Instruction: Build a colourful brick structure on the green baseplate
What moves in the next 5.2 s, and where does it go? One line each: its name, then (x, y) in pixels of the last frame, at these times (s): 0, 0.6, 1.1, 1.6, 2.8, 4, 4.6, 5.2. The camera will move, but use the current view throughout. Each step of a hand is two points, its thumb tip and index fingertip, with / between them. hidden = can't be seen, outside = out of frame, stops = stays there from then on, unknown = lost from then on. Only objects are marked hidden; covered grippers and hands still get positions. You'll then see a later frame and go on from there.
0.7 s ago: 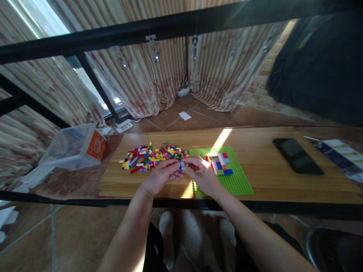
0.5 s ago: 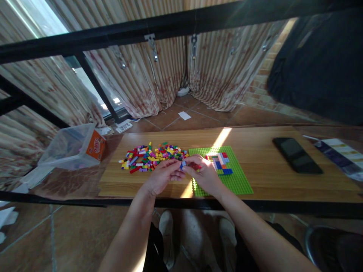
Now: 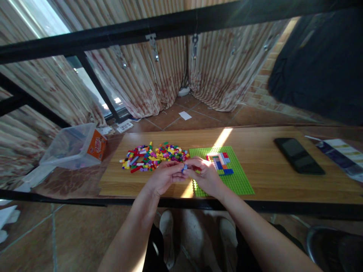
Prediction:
pile of colourful bricks: (153, 156) (153, 156) (153, 156) (156, 161) (161, 162) (166, 161) (162, 157) (162, 157)
left hand: (185, 165)/(185, 167) (169, 161)/(168, 158) (163, 161)/(169, 154) (131, 154)/(131, 148) (143, 163)/(150, 158) (152, 164)/(152, 158) (151, 160)/(152, 157) (183, 161)/(178, 159)
right hand: (186, 170)/(182, 166) (188, 170)/(185, 164) (188, 168)/(183, 163) (188, 170)/(181, 165) (190, 169)/(185, 169) (187, 172)/(181, 173) (186, 172)/(182, 175) (183, 164)/(186, 170)

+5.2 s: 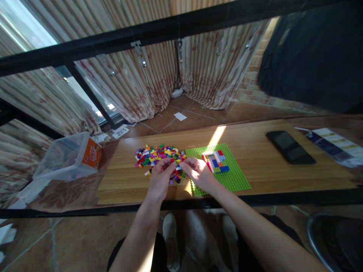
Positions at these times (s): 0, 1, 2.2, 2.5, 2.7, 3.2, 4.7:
small red brick: (176, 161) (181, 163) (182, 166) (183, 168) (183, 168) hidden hidden
left hand: (179, 163)/(174, 161) (182, 164)/(178, 162) (181, 159)/(180, 162) (182, 159)/(182, 163) (182, 161)/(182, 163) (148, 164)/(150, 166) unknown
right hand: (180, 166)/(183, 171) (182, 162)/(184, 169) (181, 159)/(185, 169) (182, 159)/(184, 169) (183, 159)/(185, 168) (169, 156)/(171, 160) (272, 145)/(296, 141)

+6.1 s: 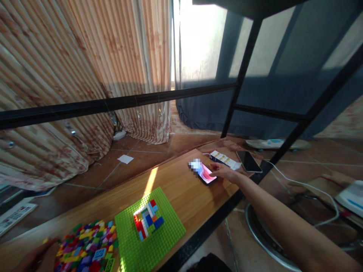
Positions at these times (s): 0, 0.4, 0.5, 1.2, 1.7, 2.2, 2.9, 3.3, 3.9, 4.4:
right hand: (208, 176)/(209, 169) (206, 159)/(210, 166) unknown

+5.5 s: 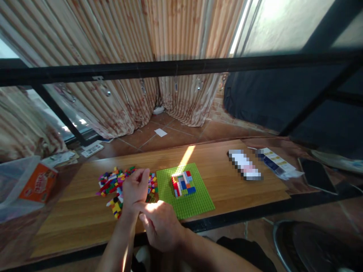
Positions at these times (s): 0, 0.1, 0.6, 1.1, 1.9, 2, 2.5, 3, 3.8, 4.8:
left hand: (148, 171)/(150, 176) (150, 173)/(152, 177) (154, 174)/(155, 178) (154, 175)/(155, 180) (151, 175)/(153, 180) (150, 175)/(153, 179) (146, 175)/(148, 181) (144, 176)/(146, 181) (141, 175)/(142, 178) (128, 185)/(131, 184)
right hand: (141, 220)/(138, 219) (142, 219)/(138, 218) (141, 219)/(135, 214) (141, 220)/(136, 213) (141, 221)/(134, 216) (141, 222)/(134, 216) (140, 226)/(131, 215) (137, 229)/(128, 214) (138, 227)/(128, 214) (153, 204)/(154, 201)

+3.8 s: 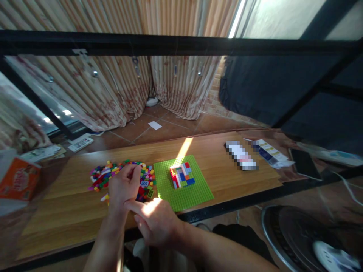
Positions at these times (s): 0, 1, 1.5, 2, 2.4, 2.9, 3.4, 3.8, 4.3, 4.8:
left hand: (138, 167)/(139, 171) (123, 179)/(127, 178) (120, 180)/(125, 178) (119, 180)/(122, 179) (120, 180)/(123, 179) (123, 179)/(126, 178) (132, 175)/(134, 175) (156, 178)/(159, 176) (158, 175)/(160, 173) (155, 174)/(154, 171)
right hand: (137, 221)/(125, 209) (151, 197)/(151, 194) (153, 187)/(152, 185) (153, 189)/(152, 187) (144, 204)/(144, 202) (140, 207)/(140, 209) (148, 200)/(140, 200) (158, 180)/(153, 171) (157, 180)/(154, 168) (153, 181)/(149, 171)

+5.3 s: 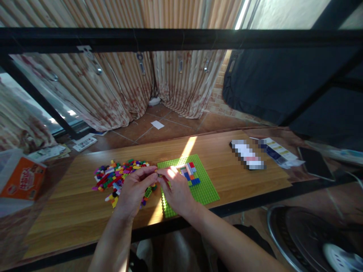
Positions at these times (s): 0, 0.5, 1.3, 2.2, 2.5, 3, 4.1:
pile of colourful bricks: (121, 179) (121, 179) (121, 179) (131, 186) (131, 186) (131, 186) (134, 185)
small black brick: (158, 175) (160, 175) (160, 178) (163, 179) (163, 180) (165, 179) (157, 196)
left hand: (159, 174)/(157, 168) (159, 176)/(159, 170) (155, 176)/(157, 171) (109, 163)/(120, 165) (103, 167)/(114, 169) (93, 168)/(105, 167) (136, 183)/(138, 176)
right hand: (159, 178)/(153, 174) (160, 179)/(154, 177) (159, 181)/(155, 180) (166, 182)/(162, 179) (167, 183)/(163, 181) (168, 182)/(165, 181) (160, 196)/(157, 199)

